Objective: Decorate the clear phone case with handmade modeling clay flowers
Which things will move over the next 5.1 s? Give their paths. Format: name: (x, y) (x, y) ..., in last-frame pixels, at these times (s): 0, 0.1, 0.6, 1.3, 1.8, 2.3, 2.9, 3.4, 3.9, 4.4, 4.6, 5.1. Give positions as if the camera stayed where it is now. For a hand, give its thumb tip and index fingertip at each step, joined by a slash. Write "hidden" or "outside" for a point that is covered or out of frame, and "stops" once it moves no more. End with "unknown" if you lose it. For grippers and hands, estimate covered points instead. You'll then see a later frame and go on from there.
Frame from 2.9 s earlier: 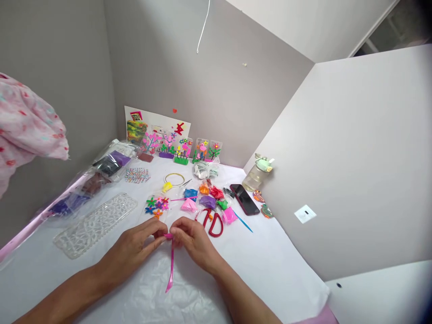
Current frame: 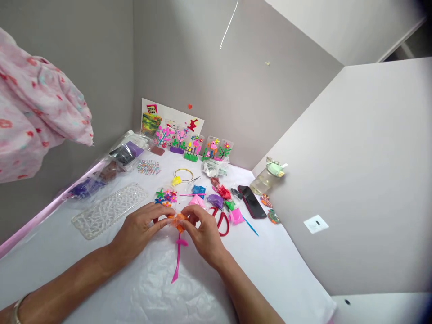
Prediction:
small bag of orange clay: (178, 221) (178, 222) (180, 222) (185, 234) hidden hidden hidden hidden (201, 216) stops
lump of magenta clay: (183, 242) (183, 242) (183, 242) (183, 242) (183, 242) (181, 229) (174, 229) (178, 232) (173, 232) stops
left hand: (173, 218)/(175, 218) (173, 219)/(177, 218) (173, 222)/(179, 219) (176, 219)/(173, 217) (174, 228)/(177, 233) (176, 230)/(179, 226) (171, 228)/(175, 232) (163, 204)/(162, 204) (161, 201)/(159, 203) (159, 206)/(155, 213) (161, 209)/(161, 207) (161, 208)/(154, 216)
right hand: (181, 219)/(180, 218) (179, 221)/(178, 219) (182, 219)/(182, 218) (179, 221)/(179, 221) (183, 234)/(185, 227) (178, 233)/(179, 233) (173, 230)/(174, 234) (176, 229)/(174, 226) (171, 230)/(170, 231) stops

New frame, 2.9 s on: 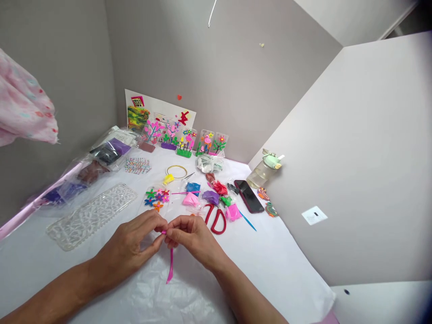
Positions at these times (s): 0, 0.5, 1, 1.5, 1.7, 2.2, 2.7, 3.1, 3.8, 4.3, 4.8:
left hand: (162, 232)/(165, 236) (151, 206)/(151, 205) (148, 202)/(148, 205) (147, 208)/(144, 216) (149, 211)/(151, 208) (149, 210)/(143, 218) (150, 210)/(149, 211) (149, 217)/(151, 221) (157, 223)/(161, 222) (160, 231)/(159, 237) (148, 208)/(154, 204)
right hand: (162, 235)/(164, 238) (164, 234)/(164, 230) (160, 235)/(160, 235) (158, 235)/(159, 236) (157, 236)/(159, 237) (158, 235)/(159, 236) (158, 234)/(159, 236) (157, 235)/(157, 239) (163, 226)/(167, 226) (156, 231)/(165, 229) (161, 229)/(165, 227)

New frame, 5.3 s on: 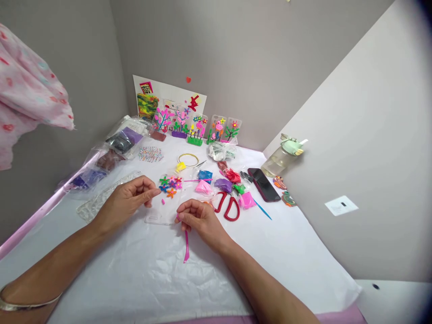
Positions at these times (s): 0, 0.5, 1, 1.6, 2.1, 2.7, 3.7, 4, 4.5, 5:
left hand: (161, 190)/(153, 197) (161, 189)/(150, 203) (164, 195)/(162, 199) (162, 203)/(161, 206) (159, 200)/(158, 203) (179, 218)/(179, 219) (169, 194)/(158, 208) (171, 201)/(172, 202) (158, 189)/(156, 195) (167, 197)/(165, 202)
right hand: (175, 215)/(178, 214) (174, 217)/(178, 216) (175, 218)/(178, 217) (174, 219)/(178, 219) (174, 219)/(177, 217) (176, 214)/(182, 215) (178, 210)/(179, 213) (179, 208)/(181, 213) stops

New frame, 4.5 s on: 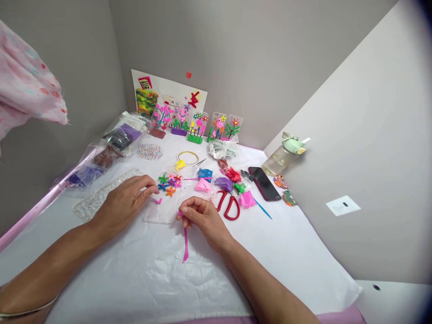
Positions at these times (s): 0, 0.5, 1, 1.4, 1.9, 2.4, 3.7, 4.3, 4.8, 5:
lump of magenta clay: (180, 213) (180, 213) (180, 212) (180, 213) (180, 214) (178, 216) (180, 211) (172, 230) (181, 212) (180, 214)
left hand: (157, 187)/(154, 193) (166, 195)/(164, 201) (162, 195)/(163, 195) (162, 195)/(161, 199) (161, 196)/(160, 200) (159, 200)/(160, 202) (176, 215)/(180, 212) (169, 205)/(168, 208) (170, 197)/(169, 199) (166, 190)/(150, 209)
right hand: (179, 207)/(181, 212) (179, 206)/(180, 212) (178, 207)/(180, 213) (179, 207)/(180, 213) (177, 209)/(180, 215) (175, 211)/(178, 217) (177, 212)/(182, 210) (165, 232)/(175, 224) (176, 215)/(180, 211) (178, 209)/(180, 214)

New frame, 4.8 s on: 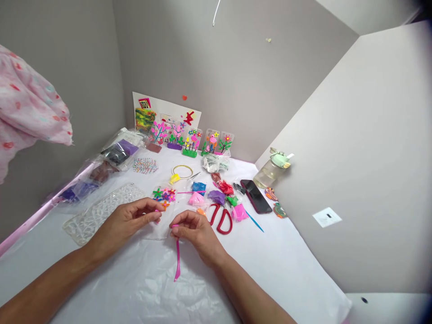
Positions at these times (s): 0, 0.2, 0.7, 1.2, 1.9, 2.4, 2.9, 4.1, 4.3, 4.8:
lump of magenta clay: (173, 227) (173, 229) (173, 229) (172, 229) (172, 229) (193, 206) (172, 226) (162, 243) stops
left hand: (163, 211)/(162, 213) (160, 205)/(144, 224) (155, 210)/(153, 212) (152, 220)/(151, 222) (152, 220)/(149, 223) (146, 216)/(147, 219) (158, 222)/(159, 217) (148, 207)/(149, 204) (142, 202)/(134, 218) (148, 208)/(146, 209)
right hand: (169, 230)/(173, 226) (171, 223)/(172, 228) (171, 221)/(174, 228) (171, 222)/(173, 228) (169, 224)/(173, 228) (196, 203)/(194, 203) (172, 224)/(174, 223) (159, 243)/(166, 243) stops

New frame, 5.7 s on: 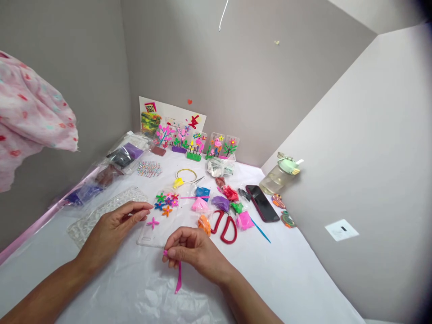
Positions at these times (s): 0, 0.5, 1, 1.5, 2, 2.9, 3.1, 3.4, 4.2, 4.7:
small bag of orange clay: (204, 224) (204, 224) (204, 224) (204, 224) (204, 224) (204, 224) (204, 224) (204, 224) (202, 235) (197, 245)
lump of magenta clay: (166, 253) (167, 249) (170, 249) (170, 248) (169, 248) (172, 272) (173, 278) stops
left hand: (149, 210)/(150, 208) (146, 208)/(141, 221) (150, 222)/(147, 223) (149, 224)/(147, 226) (151, 223)/(148, 226) (151, 223)/(147, 227) (151, 224)/(147, 227) (148, 220)/(145, 225) (170, 185)/(171, 177) (156, 191)/(158, 192)
right hand: (165, 252)/(168, 251) (167, 250)/(170, 250) (169, 249)/(172, 248) (168, 248)/(171, 249) (167, 249)/(170, 249) (148, 282)/(156, 280) (150, 276)/(156, 277) (164, 255)/(167, 265) (199, 234)/(194, 209) (194, 224)/(200, 238)

